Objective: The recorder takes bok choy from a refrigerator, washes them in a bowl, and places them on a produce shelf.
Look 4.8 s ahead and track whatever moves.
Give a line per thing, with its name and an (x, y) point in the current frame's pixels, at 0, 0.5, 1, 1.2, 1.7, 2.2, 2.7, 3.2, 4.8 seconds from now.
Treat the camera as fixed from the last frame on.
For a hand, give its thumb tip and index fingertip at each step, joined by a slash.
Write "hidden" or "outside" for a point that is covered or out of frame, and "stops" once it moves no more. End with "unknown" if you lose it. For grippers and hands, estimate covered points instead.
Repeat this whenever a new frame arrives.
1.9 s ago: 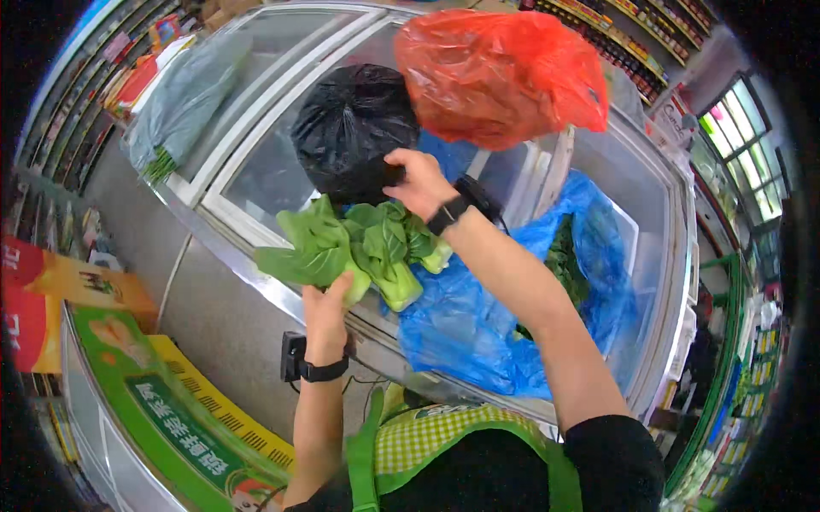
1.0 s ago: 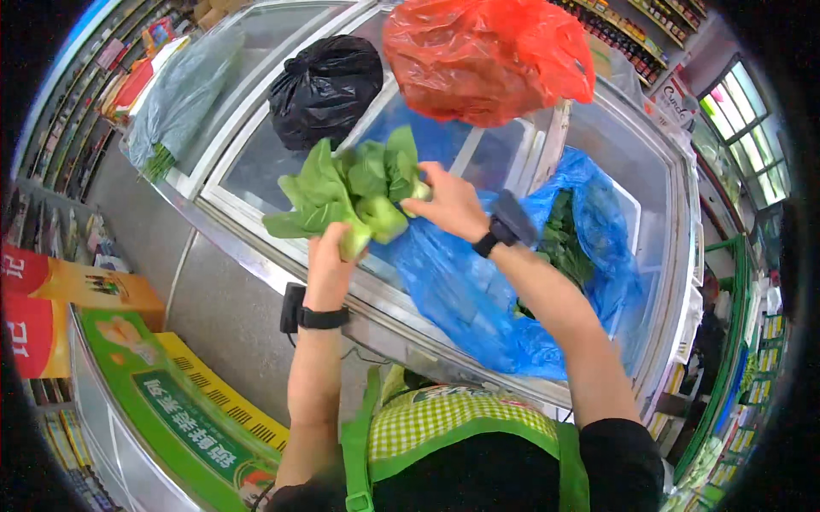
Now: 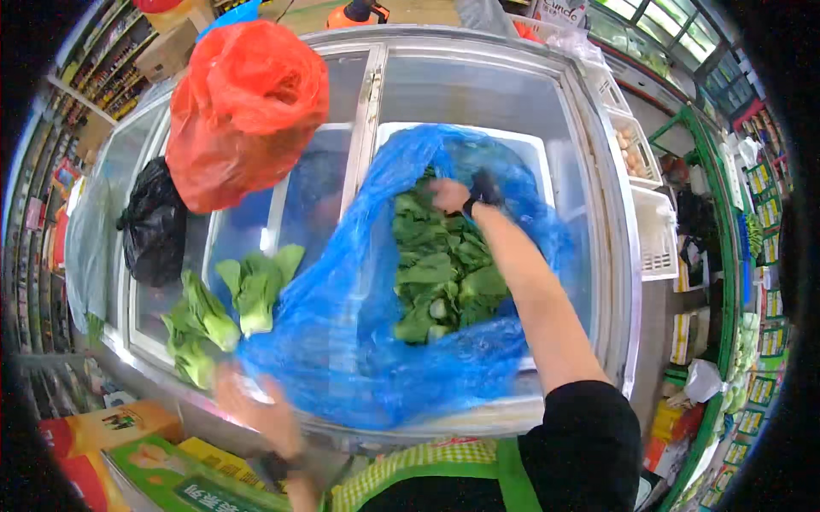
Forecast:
large blue plastic bag: (404, 282) (417, 254) (413, 264) stops
bok choy head: hidden hidden hidden hidden (449, 241) (437, 247) (288, 291) (180, 314) (187, 316)
left hand: (268, 373)/(234, 361) (357, 316)/(327, 279) (363, 337)/(359, 318) (367, 337)/(365, 320) (404, 344)/(406, 329) (395, 335)/(395, 324) (271, 356)/(285, 320) (194, 339)/(175, 354) (402, 316)/(406, 308)
right hand: (435, 197)/(426, 186) (437, 131)/(439, 121) (412, 167)/(414, 164) (423, 174)/(424, 171) (459, 244)/(453, 225) (449, 268)/(447, 236) (426, 217)/(414, 213) (424, 157)/(427, 158) (437, 287)/(417, 280)

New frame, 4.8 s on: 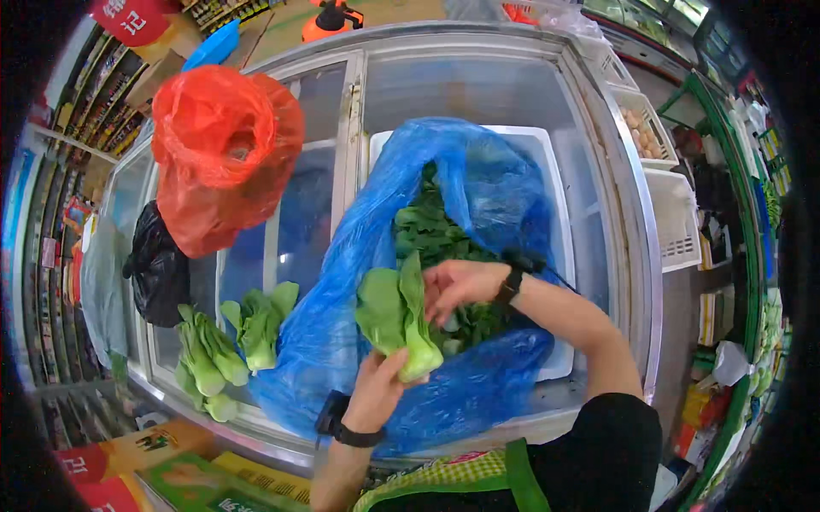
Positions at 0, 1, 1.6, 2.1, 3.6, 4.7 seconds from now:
bunch of bok choy: (400, 320) (354, 357) (355, 352) (357, 343) (194, 404) (197, 388)
bok choy head: (222, 352) (222, 352) (222, 352) (222, 352) (222, 352) (204, 338)
left hand: (401, 349)/(409, 336) (372, 406)/(350, 376) (372, 402)/(352, 372) (377, 392)/(362, 364) (188, 407)/(205, 389) (186, 394)/(206, 379)
right hand: (441, 310)/(420, 304) (444, 182)/(443, 158) (442, 175)/(446, 157) (482, 201)/(474, 176) (215, 410)/(199, 392) (247, 374)/(213, 363)

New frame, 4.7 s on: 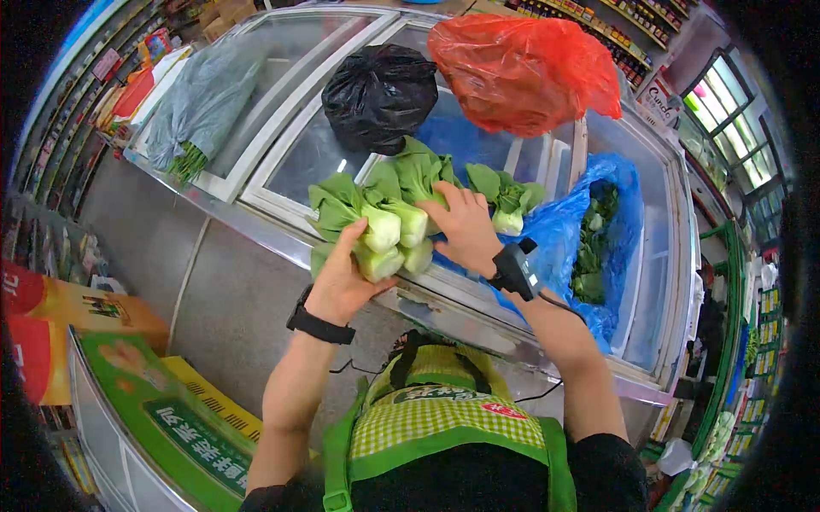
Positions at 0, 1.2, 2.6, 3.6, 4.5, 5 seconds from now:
bunch of bok choy: (369, 224) (378, 226) (378, 190) (662, 465) (692, 478) (688, 501)
bok choy head: (506, 200) (437, 175) (450, 153) hidden hidden hidden
left hand: (358, 220)/(380, 222) (370, 217)/(390, 226) (339, 292)/(374, 245) (647, 472)/(643, 462) (694, 471)/(687, 470) (693, 492)/(684, 496)
right hand: (440, 239)/(422, 206) (457, 217)/(468, 168) (447, 259)/(449, 144) (642, 494)/(666, 473) (686, 489)/(689, 488) (681, 508)/outside

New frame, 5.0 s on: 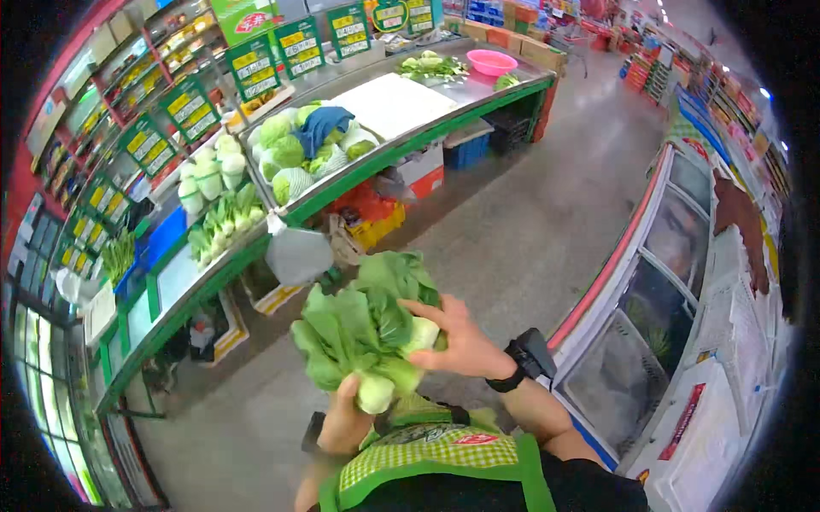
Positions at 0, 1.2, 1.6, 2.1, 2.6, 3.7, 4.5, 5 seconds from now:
bunch of bok choy: (368, 330) (508, 80) (530, 68) (517, 54) (503, 54) (494, 73) (501, 60) (502, 68)
left hand: (348, 378)/(373, 358) (498, 80)/(505, 88) (525, 66)/(529, 75) (514, 49)/(518, 56) (499, 49)/(504, 56) (488, 72)/(495, 70) (493, 57)/(500, 60) (496, 62)/(502, 69)
right hand: (412, 363)/(406, 303) (523, 85)/(526, 83) (545, 71)/(548, 72) (528, 54)/(525, 56) (510, 50)/(507, 54) (483, 74)/(484, 80) (495, 53)/(498, 63) (494, 61)/(498, 70)

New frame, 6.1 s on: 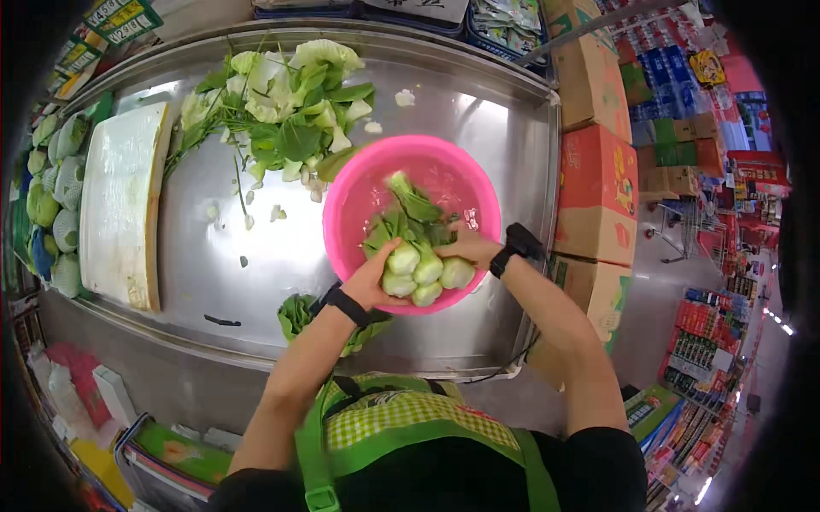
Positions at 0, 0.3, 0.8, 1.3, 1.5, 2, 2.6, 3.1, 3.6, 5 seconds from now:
bunch of bok choy: (414, 259) (421, 233) (415, 230) (412, 235) (420, 249) (428, 270) (484, 262) (432, 262) (428, 278) (417, 324)
left hand: (399, 239)/(414, 254) (408, 240)/(413, 236) (414, 273)/(399, 229) (407, 247)/(406, 238) (396, 246)/(416, 252) (392, 251)/(425, 261) (411, 289)/(459, 268) (395, 246)/(434, 249) (402, 259)/(435, 271) (410, 344)/(420, 289)
right hand: (432, 253)/(442, 230) (454, 248)/(446, 217) (431, 232)/(439, 203) (437, 244)/(452, 199) (441, 253)/(461, 208) (463, 265)/(470, 234) (554, 336)/(574, 240) (480, 252)/(475, 219) (462, 251)/(447, 239) (442, 289)/(431, 271)

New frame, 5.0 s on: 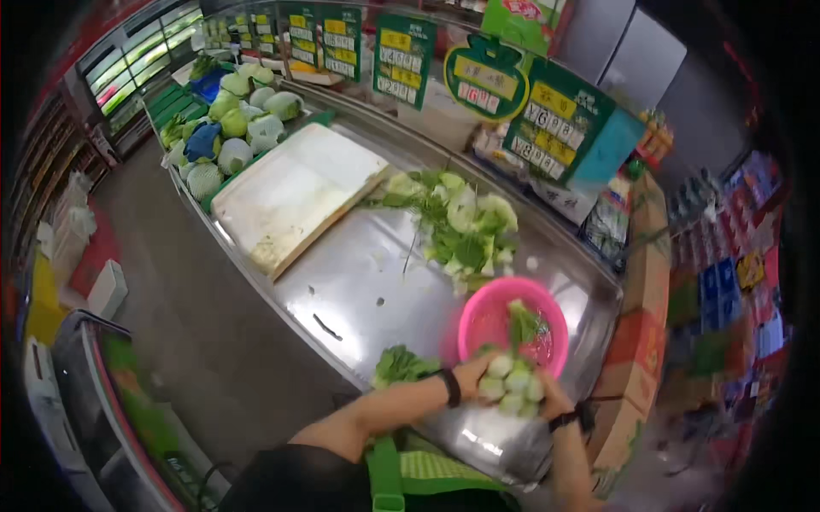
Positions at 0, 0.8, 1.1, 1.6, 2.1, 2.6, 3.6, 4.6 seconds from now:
bunch of bok choy: (511, 380) (510, 383) (556, 348) (514, 393) (521, 394) (531, 367) (223, 316) (109, 214)
left hand: (520, 372)/(529, 350) (509, 388)/(512, 377) (545, 335)/(557, 345) (511, 377)/(516, 382) (521, 380)/(529, 377) (528, 353)/(539, 363) (196, 308)/(221, 310) (95, 222)/(108, 219)
right hand: (535, 363)/(525, 359) (536, 381)/(525, 373) (589, 367)/(593, 337) (539, 382)/(526, 377) (541, 374)/(525, 372) (563, 366)/(549, 356) (235, 316)/(247, 294) (110, 208)/(118, 203)

